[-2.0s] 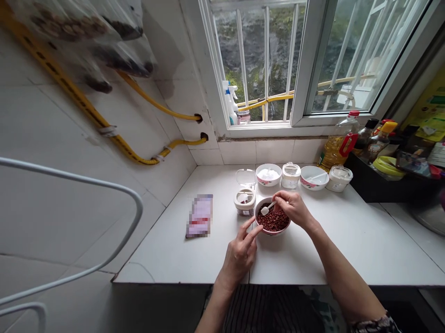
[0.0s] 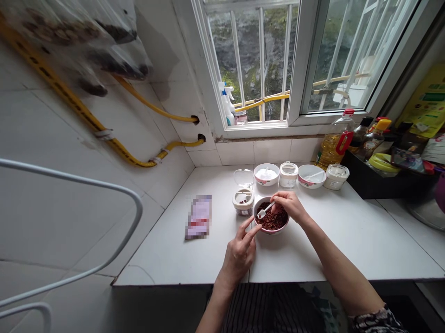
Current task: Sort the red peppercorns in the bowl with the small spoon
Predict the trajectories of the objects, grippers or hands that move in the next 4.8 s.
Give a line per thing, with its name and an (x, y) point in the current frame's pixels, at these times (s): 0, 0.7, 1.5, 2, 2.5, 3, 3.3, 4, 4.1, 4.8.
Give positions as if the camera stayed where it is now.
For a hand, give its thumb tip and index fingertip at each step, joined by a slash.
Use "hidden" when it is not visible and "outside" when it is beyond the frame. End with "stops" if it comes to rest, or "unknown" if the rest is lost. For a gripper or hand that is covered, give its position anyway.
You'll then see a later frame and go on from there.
small white plastic spoon: (265, 211) (250, 200) (265, 212) (267, 210) (266, 211) (267, 209) (267, 206) (252, 196) (263, 197) (266, 208)
right hand: (271, 199)/(270, 202) (256, 197)/(251, 200) (271, 200)/(269, 206) (273, 200)/(271, 205) (271, 200)/(270, 205) (274, 198)/(271, 202) (274, 195)/(273, 198) (265, 193)/(259, 196) (272, 191)/(268, 194) (273, 197)/(272, 201)

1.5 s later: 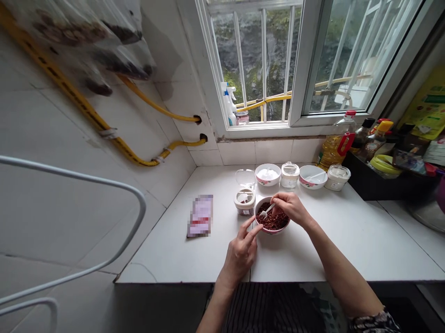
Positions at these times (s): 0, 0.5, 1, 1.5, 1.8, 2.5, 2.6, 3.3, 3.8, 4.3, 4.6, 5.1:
small white plastic spoon: (266, 212) (269, 211) (267, 211) (268, 209) (268, 206) (254, 196) (264, 197) (267, 208) (267, 208) (255, 193) (255, 194) (264, 214)
right hand: (272, 200)/(270, 207) (274, 200)/(272, 206) (272, 200)/(271, 205) (275, 199)/(272, 202) (275, 195)/(274, 199) (266, 194)/(261, 196) (273, 191)/(269, 195) (274, 197)/(273, 202) (273, 198)/(272, 202) (266, 190)/(262, 192) (270, 193)/(264, 195) (270, 205)/(267, 210)

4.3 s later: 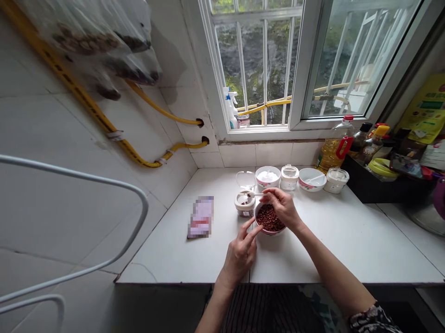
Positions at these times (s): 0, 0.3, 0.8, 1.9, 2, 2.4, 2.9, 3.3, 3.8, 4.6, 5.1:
small white plastic spoon: (255, 194) (254, 196) (264, 215) (260, 194) (252, 196) (266, 203) (265, 210) (265, 209) (256, 195) (263, 217) (266, 212)
right hand: (266, 192)/(262, 194) (270, 195)/(264, 196) (269, 206)/(266, 211) (269, 190)/(265, 192) (262, 194)/(257, 195) (274, 195)/(269, 199) (272, 202)/(268, 205) (273, 199)/(271, 202) (270, 190)/(266, 193) (270, 206)/(269, 214) (274, 200)/(271, 203)

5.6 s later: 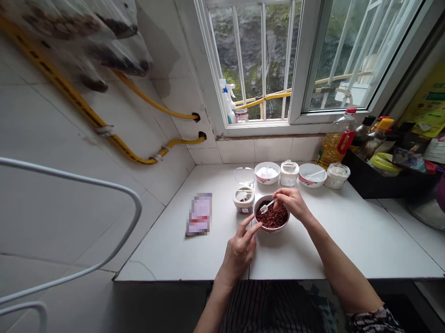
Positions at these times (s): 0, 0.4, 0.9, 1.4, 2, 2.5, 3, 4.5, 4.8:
small white plastic spoon: (267, 206) (267, 206) (267, 206) (267, 203) (252, 195) (266, 216) (270, 209) stops
right hand: (275, 196)/(273, 199) (275, 196)/(272, 199) (275, 196)/(272, 199) (275, 193)/(273, 196) (265, 197)/(256, 197) (273, 205)/(270, 213) (278, 198)/(274, 203) stops

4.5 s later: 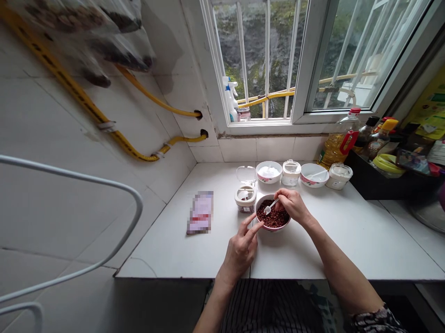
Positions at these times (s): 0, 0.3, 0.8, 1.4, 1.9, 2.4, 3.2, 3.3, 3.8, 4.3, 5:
small white plastic spoon: (270, 207) (269, 209) (267, 211) (266, 198) (260, 192) (269, 207) (265, 198) (260, 191) (267, 197) (268, 204) (266, 205)
right hand: (279, 198)/(274, 201) (278, 199)/(273, 201) (276, 201)/(271, 203) (277, 188)/(274, 191) (273, 189)/(267, 191) (276, 198)/(272, 204) (276, 188)/(273, 191) (273, 185)/(270, 187) (277, 190)/(270, 194) (277, 195)/(272, 199) (276, 195)/(272, 199)

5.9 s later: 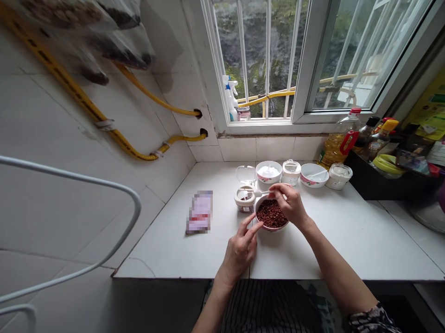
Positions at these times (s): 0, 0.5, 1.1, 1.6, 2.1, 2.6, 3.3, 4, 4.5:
small white plastic spoon: (261, 193) (267, 206) (269, 205) (265, 196) (259, 190) (264, 210) (265, 209) (265, 209) (267, 202)
right hand: (275, 190)/(267, 192) (275, 197)/(270, 201) (278, 196)/(273, 200) (278, 188)/(274, 190) (272, 192)/(263, 193) (273, 202)/(267, 207) (275, 200)/(270, 202) (273, 201)/(270, 204) (276, 193)/(274, 195)

